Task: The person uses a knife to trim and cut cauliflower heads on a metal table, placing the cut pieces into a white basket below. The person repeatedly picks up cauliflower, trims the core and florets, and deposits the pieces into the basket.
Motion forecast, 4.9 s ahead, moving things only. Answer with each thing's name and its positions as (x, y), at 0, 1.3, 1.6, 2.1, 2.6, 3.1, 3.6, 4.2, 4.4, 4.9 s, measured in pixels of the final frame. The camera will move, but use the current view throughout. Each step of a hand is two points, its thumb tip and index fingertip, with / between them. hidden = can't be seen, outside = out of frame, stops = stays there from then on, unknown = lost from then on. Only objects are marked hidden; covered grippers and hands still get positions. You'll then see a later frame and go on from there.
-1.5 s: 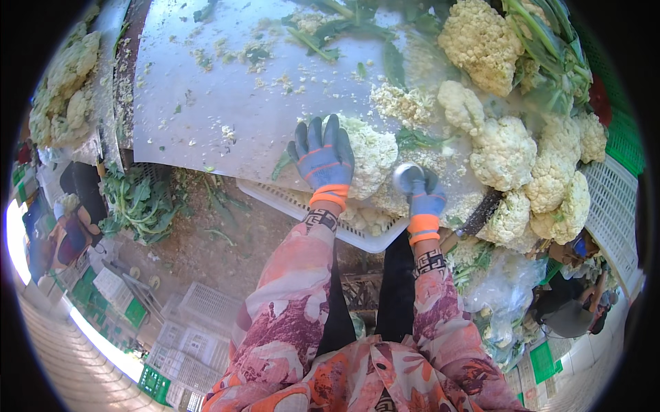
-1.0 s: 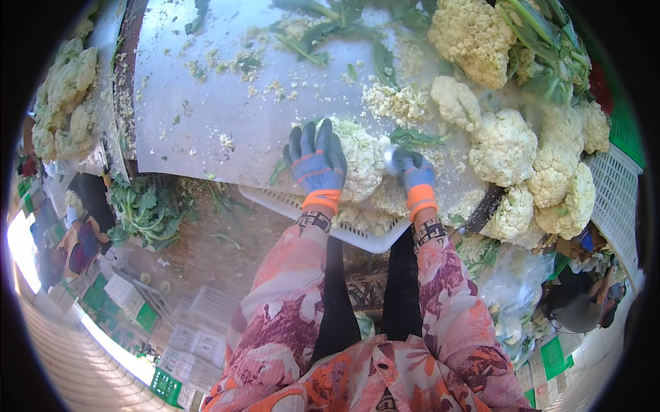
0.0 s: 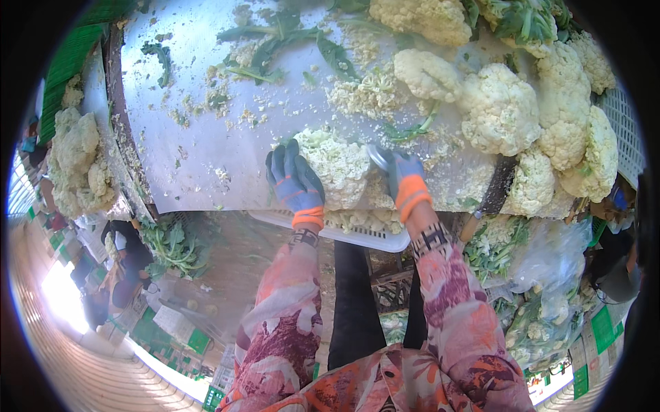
round metal scraper: (378, 158) (381, 189) (356, 152) (361, 148) (385, 176) (395, 165) (365, 142) (351, 165) (378, 175) (379, 169)
left hand: (299, 159)/(295, 142) (334, 151)/(329, 125) (305, 163)/(285, 150) (313, 160)/(299, 143) (334, 150)/(311, 125) (312, 169)/(289, 152) (317, 171)/(303, 146) (318, 141)/(305, 124) (333, 142)/(321, 128) (334, 139)/(322, 127)
right hand: (389, 155)/(392, 157) (390, 183)/(388, 179) (368, 140)/(362, 132) (369, 143)/(371, 135) (391, 161)/(389, 156) (404, 154)/(401, 154) (378, 134)/(371, 124) (361, 154)/(360, 138) (391, 165)/(388, 155) (385, 162)/(390, 146)

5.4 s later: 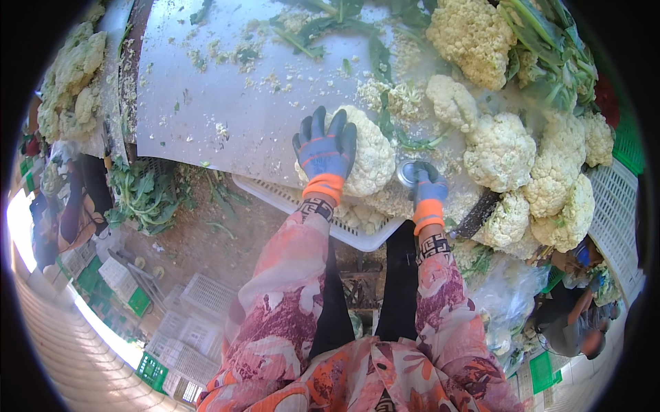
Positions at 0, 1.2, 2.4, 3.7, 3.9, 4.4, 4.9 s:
white cauliflower head: (351, 151) (351, 157) (359, 159) (358, 163) (360, 162) (358, 166) (368, 172)
round metal scraper: (410, 173) (408, 158) (419, 172) (423, 162) (391, 167) (417, 156) (395, 156)
left hand: (348, 128)/(343, 114) (356, 132)/(355, 116) (358, 135)/(359, 118) (348, 149)/(331, 132) (351, 146)/(336, 128) (363, 147)/(343, 127) (361, 162)/(352, 140)
right hand: (416, 166)/(414, 163) (419, 155)/(417, 153) (426, 158)/(421, 158) (419, 158)/(424, 147) (406, 160)/(408, 146) (427, 148)/(420, 147) (411, 160)/(413, 164)

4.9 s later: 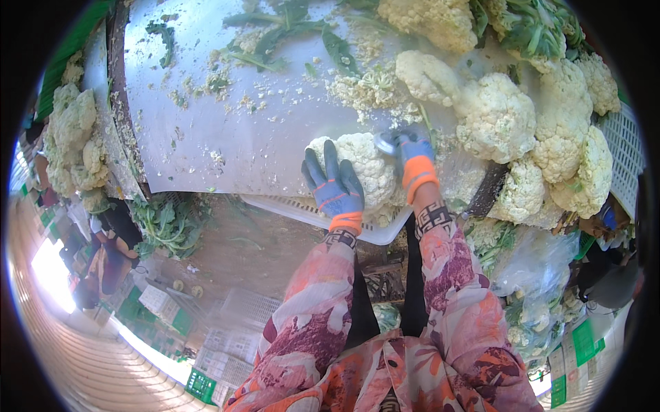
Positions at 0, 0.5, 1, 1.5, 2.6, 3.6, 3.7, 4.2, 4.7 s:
white cauliflower head: (354, 171) (352, 172) (347, 172) (340, 167) stops
round metal scraper: (386, 145) (394, 188) (403, 198) (363, 194) (383, 204) (374, 143) (367, 141) (396, 168) (376, 133)
left hand: (345, 163)/(329, 144) (337, 164)/(319, 146) (323, 162)/(313, 144) (314, 147)/(301, 133) (302, 155)/(297, 139) (338, 158)/(327, 138) (338, 159)/(326, 139) (343, 164)/(329, 140) (351, 162)/(335, 136)
right hand: (402, 146)/(407, 149) (405, 173)/(401, 169) (416, 192)/(410, 187) (375, 188)/(369, 182) (393, 196)/(389, 189) (387, 133)/(384, 129) (383, 136)/(383, 136) (408, 158)/(402, 157) (387, 126)/(385, 127)

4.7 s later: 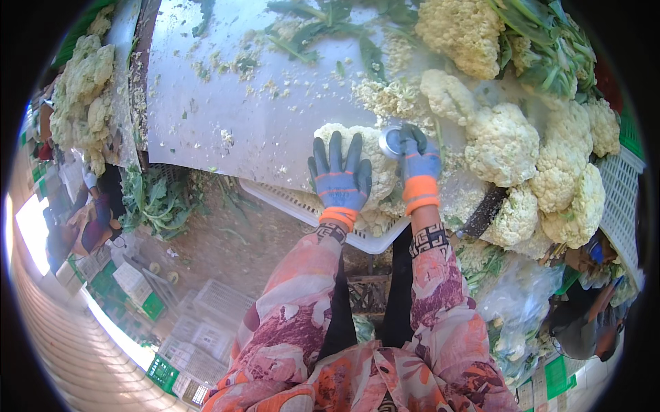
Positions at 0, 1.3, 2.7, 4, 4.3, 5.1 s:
white cauliflower head: (356, 165) (363, 166) (360, 163) (277, 141) (268, 143) (271, 139)
round metal scraper: (393, 141) (415, 152) (410, 187) (327, 180) (322, 186) (309, 132)
left hand: (365, 162)/(356, 134) (371, 176)/(330, 143) (384, 202)/(354, 145) (250, 149)/(231, 141) (261, 144)/(238, 119) (269, 116)/(244, 107)
right hand: (405, 136)/(402, 137) (422, 141)/(423, 144) (416, 185)/(408, 185) (333, 171)/(335, 156) (325, 175)/(330, 164) (313, 120)/(324, 111)

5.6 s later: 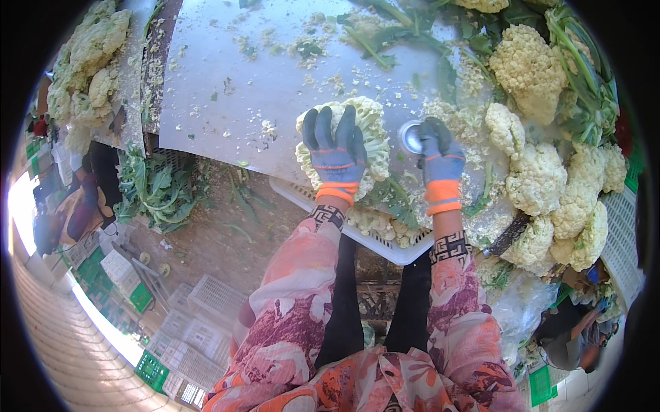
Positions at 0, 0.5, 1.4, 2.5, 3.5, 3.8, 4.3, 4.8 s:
white cauliflower head: (343, 146) (348, 146) (351, 145) (349, 143) (349, 144) (352, 144) (360, 141) (364, 141)
round metal scraper: (412, 137) (431, 138) (403, 142) (413, 142) (412, 176) (391, 140) (447, 116) (454, 153)
left hand: (352, 130)/(352, 109) (362, 132)/(371, 107) (364, 137)/(374, 110) (353, 129)/(358, 108) (342, 123)/(310, 111) (346, 118)/(336, 112) (346, 111)/(336, 112) (346, 105)/(333, 111)
right hand: (426, 126)/(423, 126) (443, 125)/(441, 130) (408, 135)/(415, 135) (420, 131)/(423, 126) (419, 168)/(419, 164) (409, 133)/(417, 125) (445, 103)/(451, 103) (459, 146)/(460, 141)

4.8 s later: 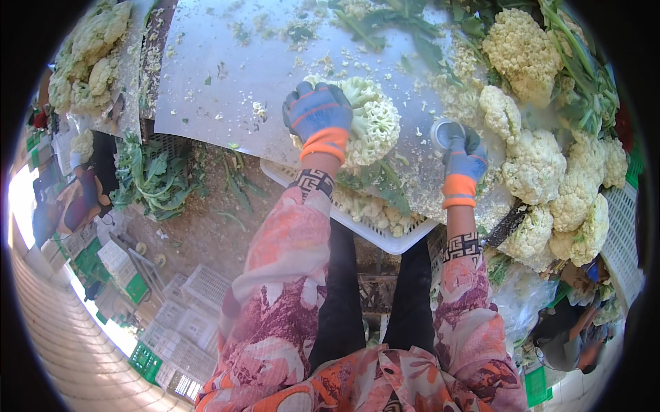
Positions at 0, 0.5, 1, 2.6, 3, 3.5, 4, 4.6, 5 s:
white cauliflower head: (351, 123) (349, 123) (348, 118) (325, 122) (326, 123) (321, 121) (317, 120) (410, 72) (421, 101)
round metal scraper: (444, 134) (386, 138) (439, 127) (395, 110) (401, 122) (410, 174) (495, 243) (515, 264) (523, 246)
left hand: (332, 87)/(319, 93) (331, 89)/(317, 95) (326, 84)/(311, 91) (306, 91)/(295, 94) (307, 96)/(300, 99) (297, 98)/(295, 98) (293, 111)/(300, 107) (412, 72)/(384, 56) (398, 158)/(400, 141)
right hand: (449, 126)/(450, 122) (395, 136)/(402, 135) (444, 116)/(442, 121) (410, 99)/(401, 104) (411, 113)/(407, 123) (426, 166)/(424, 169) (501, 244)/(503, 240) (521, 267)/(518, 265) (531, 249)/(527, 247)

